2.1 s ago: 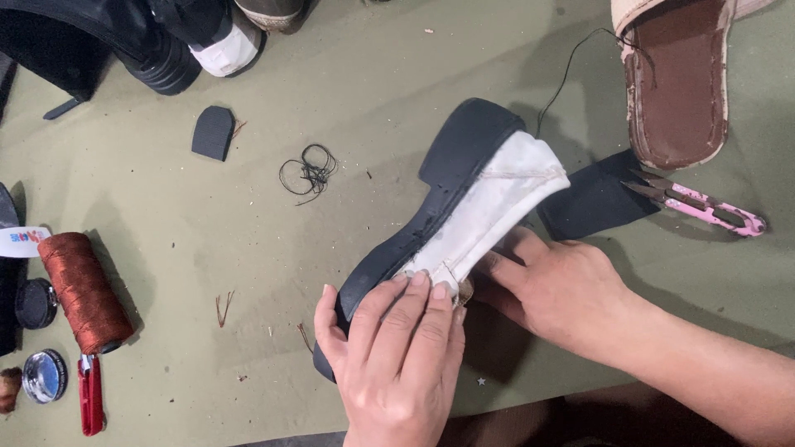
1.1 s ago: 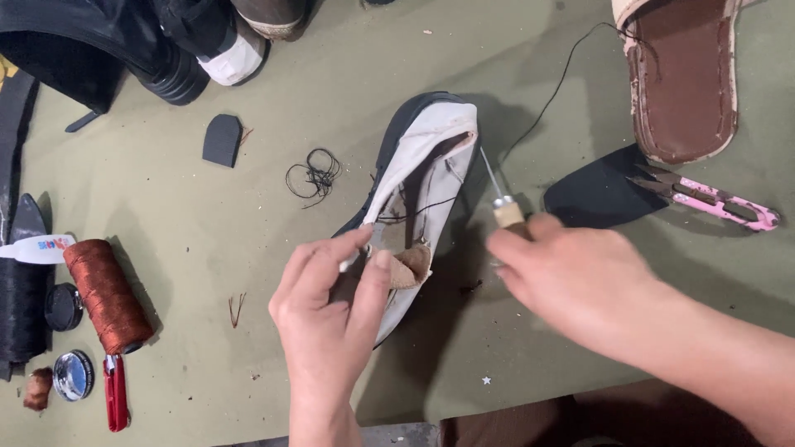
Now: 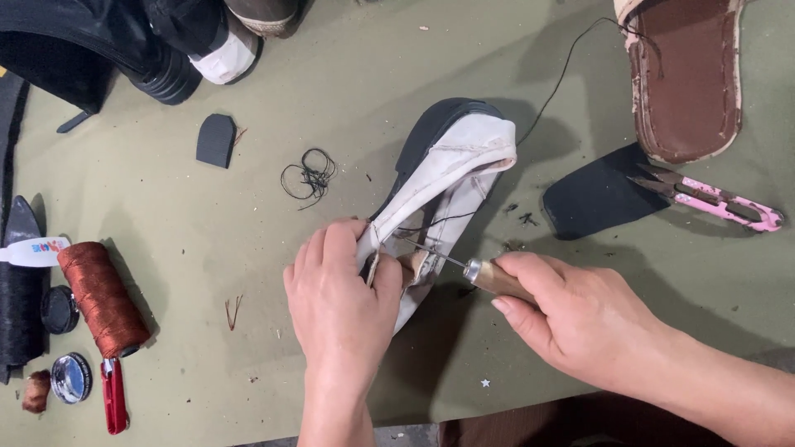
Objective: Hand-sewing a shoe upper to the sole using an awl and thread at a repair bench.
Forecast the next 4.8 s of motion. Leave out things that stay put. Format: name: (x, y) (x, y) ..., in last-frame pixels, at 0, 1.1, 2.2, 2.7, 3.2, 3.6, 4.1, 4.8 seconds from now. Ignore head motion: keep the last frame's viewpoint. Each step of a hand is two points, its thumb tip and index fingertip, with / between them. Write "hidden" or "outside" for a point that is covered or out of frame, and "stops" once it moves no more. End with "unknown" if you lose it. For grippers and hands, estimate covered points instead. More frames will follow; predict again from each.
wooden-handled awl: (487, 277) (485, 275) (482, 274) (481, 275) (470, 287) (477, 284) (469, 287) (470, 288)
left hand: (379, 259)/(365, 241) (383, 267)/(364, 238) (379, 261)/(362, 240) (380, 261)/(362, 242) (382, 262)/(368, 242) (379, 244)/(370, 238) (366, 256)/(368, 242) (362, 260)/(363, 240)
right hand: (506, 304)/(506, 265) (502, 301)/(499, 263) (500, 301)/(498, 262) (497, 302)/(494, 266) (486, 314)/(474, 272) (483, 309)/(485, 278) (474, 310)/(477, 270) (474, 310)/(477, 273)

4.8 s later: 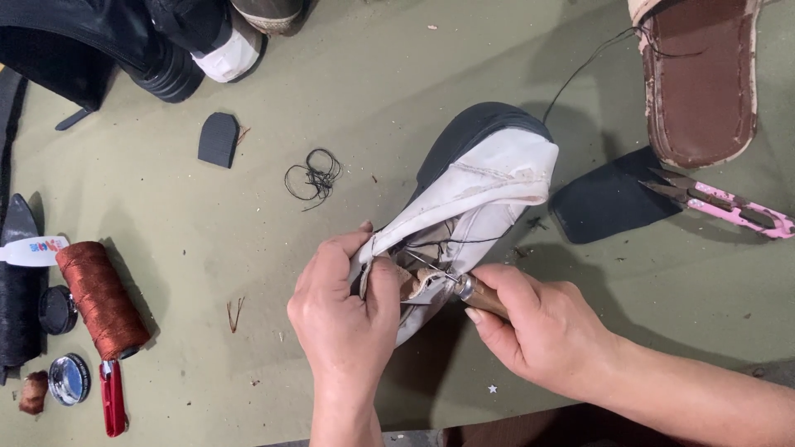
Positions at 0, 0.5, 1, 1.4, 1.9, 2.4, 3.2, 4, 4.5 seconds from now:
white loafer with black sole: (445, 223) (446, 226) (462, 231) (464, 254) (475, 254) (471, 257) (486, 227) (475, 222) (347, 224)
wooden-handled awl: (476, 292) (475, 292) (480, 304) (482, 319) (496, 322) (492, 318) (470, 274) (518, 295) (598, 313)
left hand: (368, 264)/(369, 244) (374, 270)/(369, 253) (396, 299)/(380, 297) (404, 328)/(381, 328) (407, 331)/(388, 330) (411, 322)/(391, 323) (427, 285)/(420, 257) (406, 265)/(404, 251) (320, 256)/(316, 258)
right hand: (480, 315)/(483, 277) (480, 314)/(484, 276) (481, 324)/(484, 286) (484, 338)/(482, 306) (493, 344)/(490, 298) (485, 339)/(481, 295) (483, 300)/(481, 286) (541, 326)/(502, 311) (617, 340)/(582, 323)

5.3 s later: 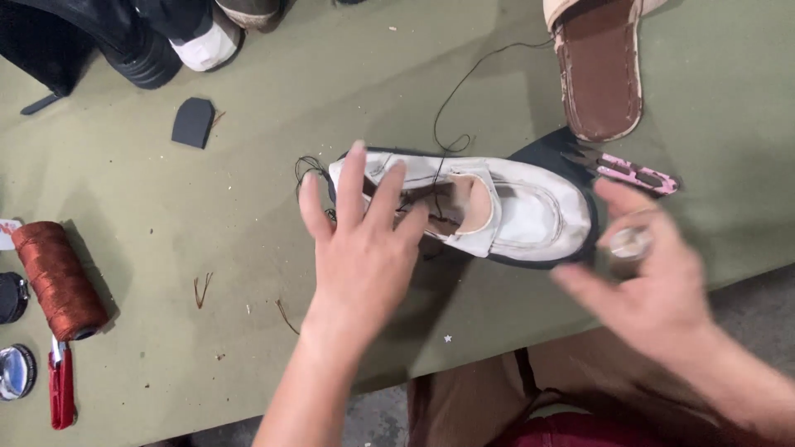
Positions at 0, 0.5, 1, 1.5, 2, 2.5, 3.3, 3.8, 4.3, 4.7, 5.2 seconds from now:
white loafer with black sole: (466, 209) (406, 194) (446, 209) (448, 207) (443, 206) (442, 204) (441, 204) (436, 199) (430, 196) stops
wooden-handled awl: (629, 246) (572, 160) (546, 198) (540, 199) (533, 261) (530, 293) (525, 290) (514, 289) (520, 302) (525, 293) (527, 289)
left hand: (388, 220)/(407, 227) (354, 212)/(356, 235) (385, 235)/(395, 243) (404, 225)/(382, 261) (400, 223)/(385, 261) (401, 224)/(388, 262) (403, 226)/(402, 255) (426, 271)/(405, 250) (422, 244)/(416, 250) (421, 243)/(419, 243) (419, 243)/(424, 240)
right hand: (564, 271)/(604, 225) (531, 183)/(549, 141) (490, 224)/(519, 220) (476, 229)/(522, 243) (536, 278)/(529, 275) (549, 321)/(535, 270) (543, 318)/(530, 268) (528, 314)/(517, 266) (525, 324)/(520, 284) (530, 313)/(532, 271) (530, 311)/(529, 276)

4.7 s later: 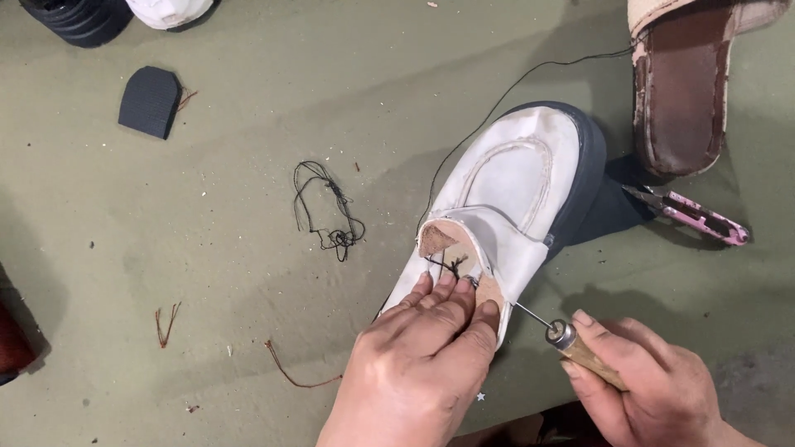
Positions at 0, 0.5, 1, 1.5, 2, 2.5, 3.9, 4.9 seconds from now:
white loafer with black sole: (494, 246) (494, 245) (490, 243) (489, 239) (488, 237) (487, 240) (475, 255) (477, 258)
wooden-handled awl: (573, 344) (575, 339) (566, 344) (560, 337) (560, 329) (563, 322) (547, 317) (545, 315)
long black sewing thread: (482, 123) (482, 123) (482, 123) (482, 123) (482, 123) (482, 123) (494, 102) (498, 104)
left hand: (484, 307)/(485, 310) (483, 307)/(492, 306) (478, 308)/(486, 306) (483, 303)/(485, 308) (481, 301)/(487, 303) (478, 308)/(487, 304) (430, 290)/(445, 274) (402, 272)/(428, 251)
right hand: (577, 367)/(583, 321) (578, 366)/(577, 324) (578, 352)/(563, 351) (571, 349)/(558, 347) (557, 355)/(559, 313) (554, 343)/(567, 305) (551, 335)/(543, 292) (548, 332)/(532, 294)

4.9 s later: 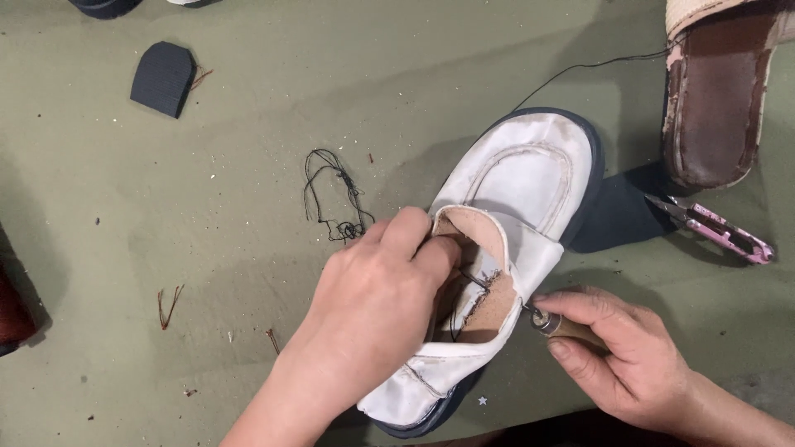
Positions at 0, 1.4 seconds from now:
long black sewing thread: (522, 103) (474, 325)
left hand: (412, 272)/(439, 253) (420, 391)/(441, 398)

